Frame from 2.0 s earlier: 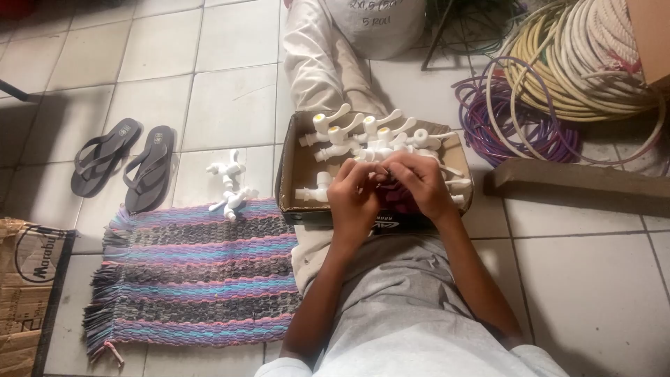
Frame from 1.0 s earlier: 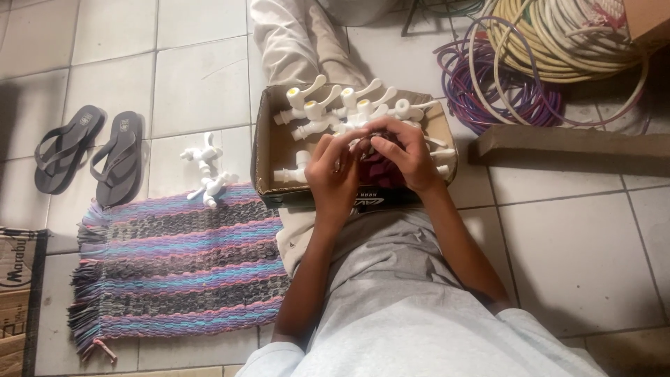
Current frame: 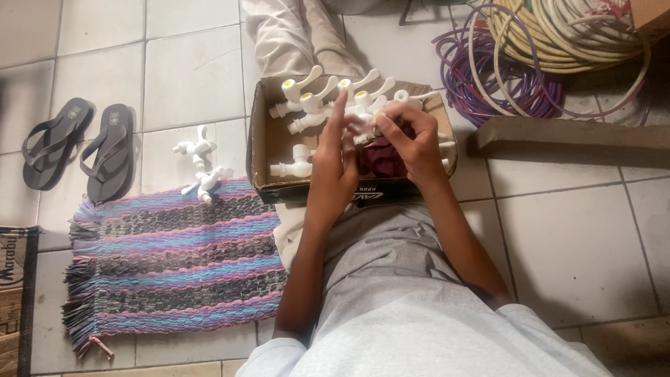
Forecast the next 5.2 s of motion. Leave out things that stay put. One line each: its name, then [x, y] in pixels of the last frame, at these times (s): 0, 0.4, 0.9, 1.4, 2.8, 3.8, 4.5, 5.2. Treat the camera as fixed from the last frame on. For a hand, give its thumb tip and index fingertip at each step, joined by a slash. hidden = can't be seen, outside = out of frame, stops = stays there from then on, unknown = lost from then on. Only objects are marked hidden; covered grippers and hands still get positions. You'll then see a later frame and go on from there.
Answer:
maroon and grey rag: [383, 155] [380, 155] [384, 149] [384, 145] [370, 164] [359, 160] stops
small white tap nozzle: [361, 132] [356, 136] [353, 132] [356, 133] [305, 158] [334, 138] [334, 138] [344, 145]
white plastic lever tap: hidden hidden hidden hidden hidden [353, 130] [363, 122] [391, 106]
left hand: [351, 142]/[340, 93] [360, 144]/[332, 93] [354, 143]/[332, 92] [356, 141]/[344, 95] [321, 127]/[309, 120] [346, 146]/[331, 132] [345, 145]/[336, 135] [337, 145]/[339, 140]
right hand: [379, 114]/[376, 120] [362, 131]/[365, 127] [358, 131]/[356, 130] [357, 129]/[357, 126] [363, 167]/[356, 142] [354, 135]/[347, 123] [354, 130]/[360, 110] [392, 126]/[410, 102]

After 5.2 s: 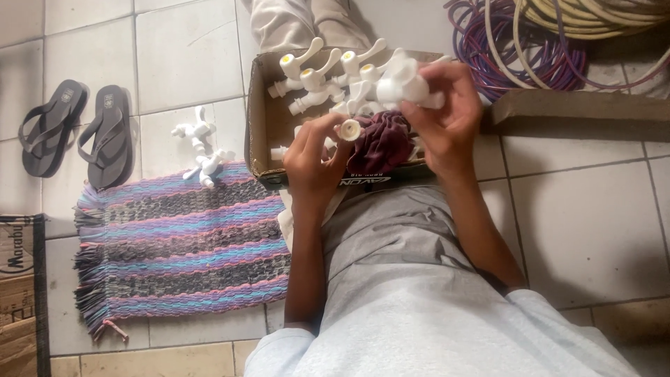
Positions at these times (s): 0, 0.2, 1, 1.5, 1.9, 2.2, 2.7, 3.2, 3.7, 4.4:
small white tap nozzle: [350, 130] [348, 130] [353, 126] [358, 123] [365, 130] [361, 135] [357, 138] [352, 138] [356, 146] [350, 139]
white plastic lever tap: [403, 84] [416, 115] [392, 131] [395, 128] [402, 144] [399, 146] [393, 152] [395, 151] [408, 138] [405, 131]
left hand: [343, 129]/[344, 124] [353, 128]/[346, 120] [337, 125]/[354, 104] [341, 126]/[356, 110] [349, 128]/[365, 118] [349, 129]/[358, 121] [342, 127]/[352, 123] [341, 130]/[347, 126] [367, 147]/[371, 120] [367, 150]/[353, 115]
right hand: [404, 108]/[425, 79] [410, 125]/[425, 91] [381, 147]/[394, 104] [382, 143]/[394, 102] [405, 130]/[407, 139] [410, 136]/[404, 184] [410, 148]/[384, 153] [401, 158]/[405, 153] [417, 150]/[409, 137] [413, 143]/[407, 127]

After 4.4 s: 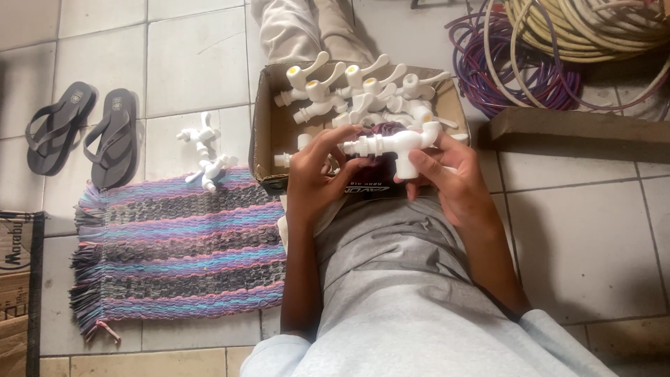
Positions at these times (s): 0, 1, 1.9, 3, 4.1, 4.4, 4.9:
small white tap nozzle: [352, 148] [348, 162] [318, 155] hidden hidden hidden hidden
white plastic lever tap: [404, 142] [392, 171] [382, 150] [376, 137] [385, 141] [387, 153] [446, 255]
left hand: [367, 159]/[356, 125] [342, 151]/[350, 165] [312, 132]/[325, 176] [343, 140]/[359, 131] [377, 150]/[363, 127] [368, 155]/[379, 160] [433, 276]/[444, 302]
right hand: [412, 154]/[406, 138] [389, 174]/[388, 156] [393, 159]/[408, 127] [391, 130]/[384, 103] [405, 131]/[400, 109] [410, 148]/[398, 124] [499, 225]/[428, 248]

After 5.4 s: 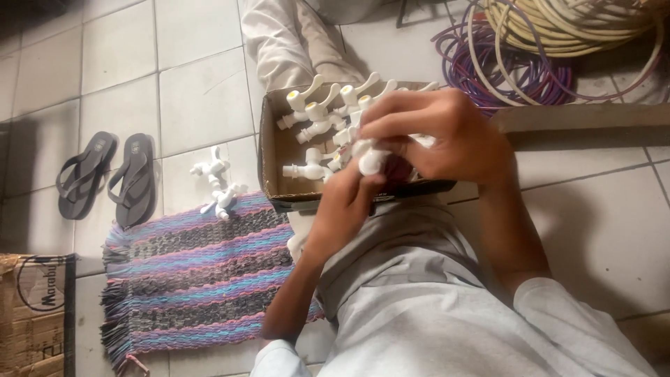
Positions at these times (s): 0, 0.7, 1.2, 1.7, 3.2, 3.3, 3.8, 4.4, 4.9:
maroon and grey rag: [396, 170] [396, 170] [396, 170] [396, 170] [361, 168] [364, 171] [404, 131] [384, 151] [378, 156]
white plastic lever tap: [372, 157] [383, 134] [361, 117] [343, 138] [216, 176] [244, 194] [251, 198] [267, 208] [267, 208]
white plastic lever tap: [311, 169] [311, 169] [311, 169] [311, 169] [311, 169] [311, 169] [311, 169] [317, 163] [324, 159]
left hand: [378, 172]/[380, 175] [376, 150]/[378, 125] [347, 144]/[366, 149] [357, 148]/[351, 131] [192, 192]/[202, 181] [221, 195]/[238, 200] [256, 147]/[263, 141] [327, 182]/[319, 148] [320, 177]/[323, 154]
right hand: [383, 131]/[361, 138] [370, 114]/[402, 130] [336, 116]/[328, 118] [330, 109]/[326, 118] [348, 189]/[345, 152] [351, 188]/[348, 159] [428, 110]/[407, 102] [423, 115]/[410, 138] [401, 123]/[392, 139]

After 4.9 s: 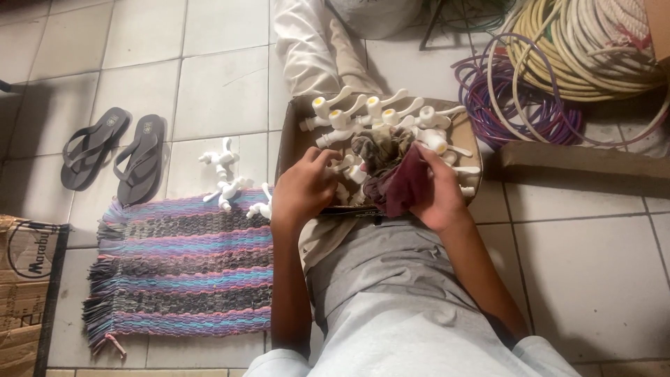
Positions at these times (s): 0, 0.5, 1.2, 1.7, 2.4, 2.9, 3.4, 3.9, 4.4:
maroon and grey rag: [394, 170] [395, 169] [402, 179] [405, 180] [410, 178] [406, 179] [402, 162] [397, 161] [388, 121]
white plastic lever tap: [341, 165] [338, 167] [361, 169] [361, 169] [361, 169] [361, 169] [357, 146] [357, 151] [359, 162]
left hand: [332, 182]/[339, 160] [336, 170]/[344, 143] [271, 39]/[274, 41] [296, 50]/[291, 55] [304, 55]/[307, 44] [280, 61]/[284, 51] [363, 153]/[368, 129] [374, 161]/[363, 138] [378, 168]/[367, 142]
right hand: [419, 142]/[407, 156] [418, 145]/[405, 146] [397, 159]/[396, 153] [399, 161]/[397, 154] [401, 162]/[400, 153] [399, 162]/[398, 152] [381, 142]/[385, 132] [400, 123]/[402, 149] [414, 124]/[383, 131]

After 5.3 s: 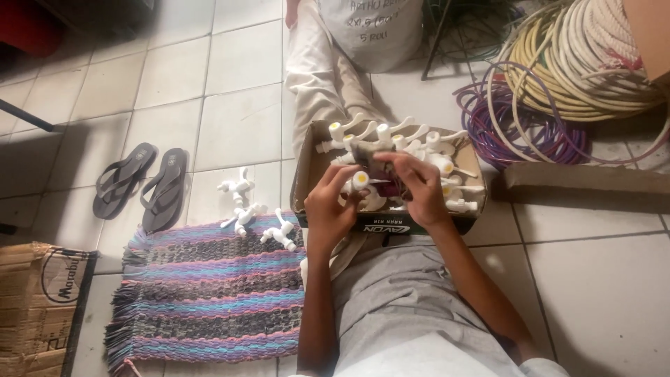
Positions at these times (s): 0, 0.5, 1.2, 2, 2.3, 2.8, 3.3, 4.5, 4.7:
maroon and grey rag: [379, 173] [384, 184] [394, 184] [355, 78] [368, 110] [360, 108] [346, 105] [366, 79] [343, 98]
white plastic lever tap: [359, 183] [357, 185] [365, 182] [323, 60] [342, 95] [332, 104] [318, 69] [299, 68] [295, 68]
left hand: [368, 189]/[363, 170] [357, 190]/[358, 174] [364, 192]/[363, 166] [287, 39]/[297, 19] [328, 76]/[320, 52] [320, 88]/[326, 90] [311, 47]/[321, 49] [280, 59]/[296, 62] [273, 59]/[296, 64]
right hand: [396, 158]/[378, 152] [361, 173]/[359, 169] [374, 165]/[375, 165] [338, 38]/[346, 34] [372, 64]/[368, 77] [347, 74]/[346, 76] [335, 65]/[341, 56] [366, 83]/[349, 49] [345, 102]/[337, 59]

